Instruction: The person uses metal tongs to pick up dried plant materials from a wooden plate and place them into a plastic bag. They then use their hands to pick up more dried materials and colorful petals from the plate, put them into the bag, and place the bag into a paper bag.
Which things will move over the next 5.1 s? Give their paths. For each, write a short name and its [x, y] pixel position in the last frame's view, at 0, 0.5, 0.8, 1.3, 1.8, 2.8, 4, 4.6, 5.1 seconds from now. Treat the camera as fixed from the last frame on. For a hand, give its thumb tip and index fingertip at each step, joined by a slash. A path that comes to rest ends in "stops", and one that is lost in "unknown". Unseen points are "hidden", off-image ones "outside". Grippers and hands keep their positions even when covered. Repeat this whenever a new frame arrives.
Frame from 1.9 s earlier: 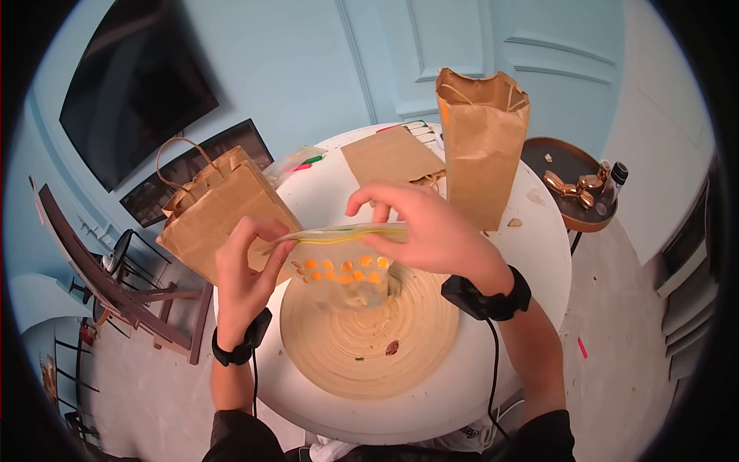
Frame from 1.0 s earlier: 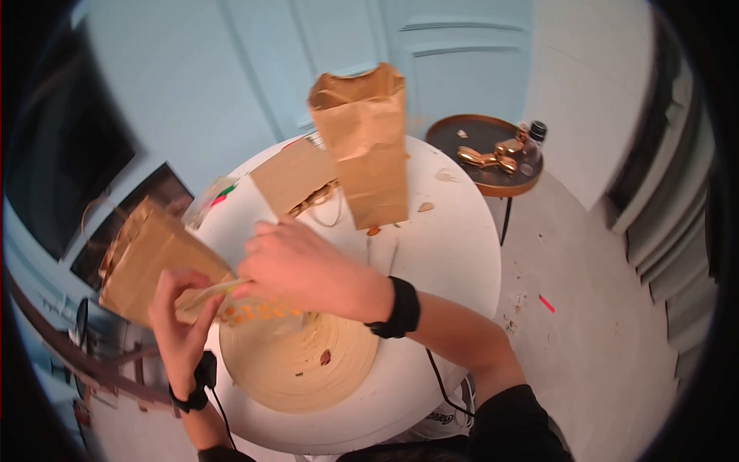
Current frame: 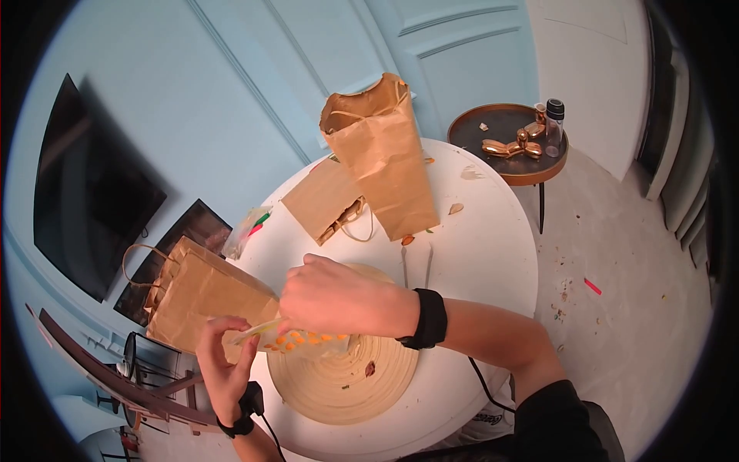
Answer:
small zip bag with orange dots and dried petals: [298, 342] [282, 347] [268, 353] [296, 350] [317, 286] [447, 235] [413, 252] stops
large zip bag with orange dots: hidden hidden hidden hidden [172, 301] [195, 287] [128, 180] [324, 299] [327, 324]
bunch of small pine cones and dried plants: hidden hidden hidden hidden hidden hidden [148, 231] [378, 299] [370, 301]
left hand: [254, 337]/[237, 327] [253, 343]/[235, 334] [262, 349]/[242, 344] [256, 351]/[237, 340] [182, 332]/[174, 328] [190, 310]/[192, 304] [56, 149]/[57, 142] [249, 331]/[233, 310] [302, 376]/[306, 356]
right hand: [287, 333]/[322, 316] [280, 343]/[312, 329] [274, 355]/[299, 336] [286, 343]/[322, 330] [302, 243]/[337, 236] [433, 207]/[442, 180] [309, 397]/[287, 328] [426, 268]/[412, 251] [387, 265]/[378, 265]

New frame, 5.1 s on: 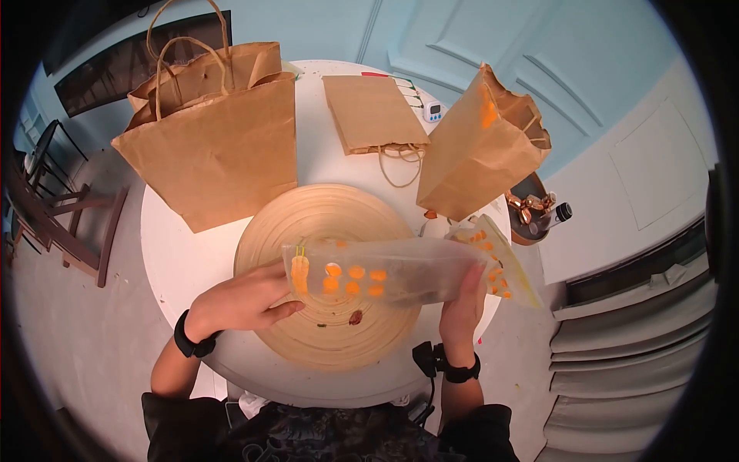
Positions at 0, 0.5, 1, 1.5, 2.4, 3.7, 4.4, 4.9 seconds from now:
large zip bag with orange dots: [381, 273] [380, 263] [378, 260] [352, 254] [409, 210] [503, 251] [501, 264] [501, 270]
bunch of small pine cones and dried plants: [445, 280] [437, 263] [431, 247] [386, 252] [341, 289] [318, 246] [300, 241] [300, 222]
left hand: [305, 309]/[316, 286] [291, 307]/[309, 292] [290, 308]/[319, 281] [287, 322]/[318, 290] [290, 330]/[313, 296] [373, 311]/[390, 266] [354, 338]/[367, 286] [337, 282]/[349, 232]
right hand: [484, 264]/[448, 244] [485, 239]/[452, 228] [435, 211]/[433, 200] [402, 199]/[399, 187] [482, 162]/[491, 151] [548, 308]/[552, 301] [530, 329]/[531, 327] [527, 337]/[529, 333]

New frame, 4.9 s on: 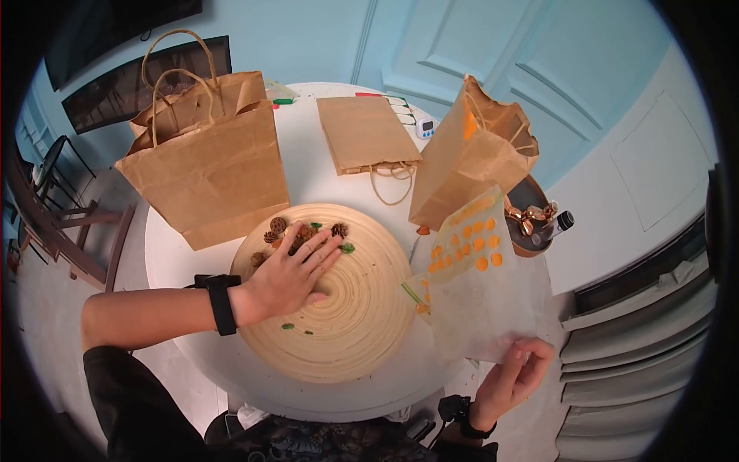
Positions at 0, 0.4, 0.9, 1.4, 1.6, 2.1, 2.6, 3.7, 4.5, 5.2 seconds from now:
large zip bag with orange dots: [485, 283] [484, 282] [475, 232] [413, 176] [414, 162] [414, 205] [415, 235] [155, 174] [200, 185] [208, 170]
wide brown paper bag with upright handles: [210, 164] [210, 164] [210, 164] [210, 164] [216, 167] [217, 168] [221, 180] [209, 200] [241, 170] [218, 173]
bunch of small pine cones and dried plants: [291, 240] [288, 241] [286, 242] [281, 261] stops
left hand: [327, 298]/[338, 250] [337, 299]/[342, 250] [305, 304]/[315, 262] [221, 208]/[226, 191] [162, 143]/[156, 136] [142, 137]/[141, 119] [194, 240]/[168, 185] [172, 204]/[162, 163] [152, 180]/[157, 159] [136, 167]/[154, 154]
right hand: [515, 350]/[517, 346] [516, 345]/[513, 343] [513, 287]/[499, 280] [484, 211]/[466, 205] [483, 208]/[465, 201] [487, 215]/[466, 197] [449, 266]/[432, 232] [209, 162]/[200, 140] [246, 168]/[227, 151] [250, 160]/[228, 153]

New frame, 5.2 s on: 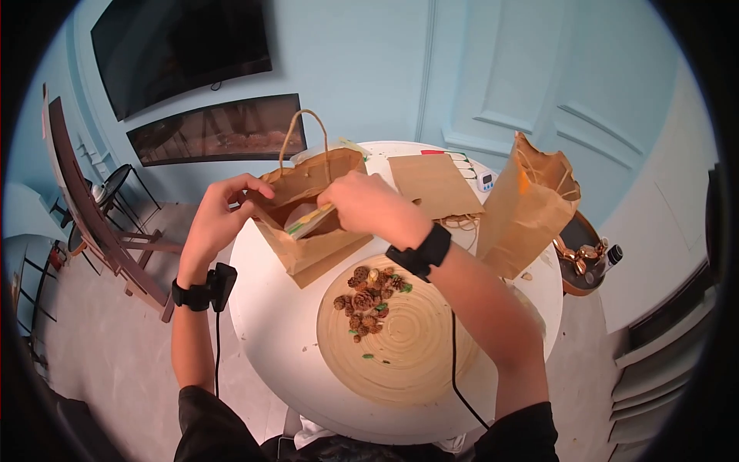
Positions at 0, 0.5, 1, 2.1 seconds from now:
large zip bag with orange dots: [309, 219] [327, 196] [339, 206] [311, 174]
wide brown paper bag with upright handles: [312, 222] [321, 216] [332, 204] [313, 203]
left hand: [247, 209]/[265, 201] [283, 210]/[268, 196] [290, 230]/[285, 220] [272, 200]/[268, 188]
right hand: [347, 214]/[326, 206] [387, 179]/[375, 151] [483, 217]/[476, 181] [456, 359]/[445, 327]

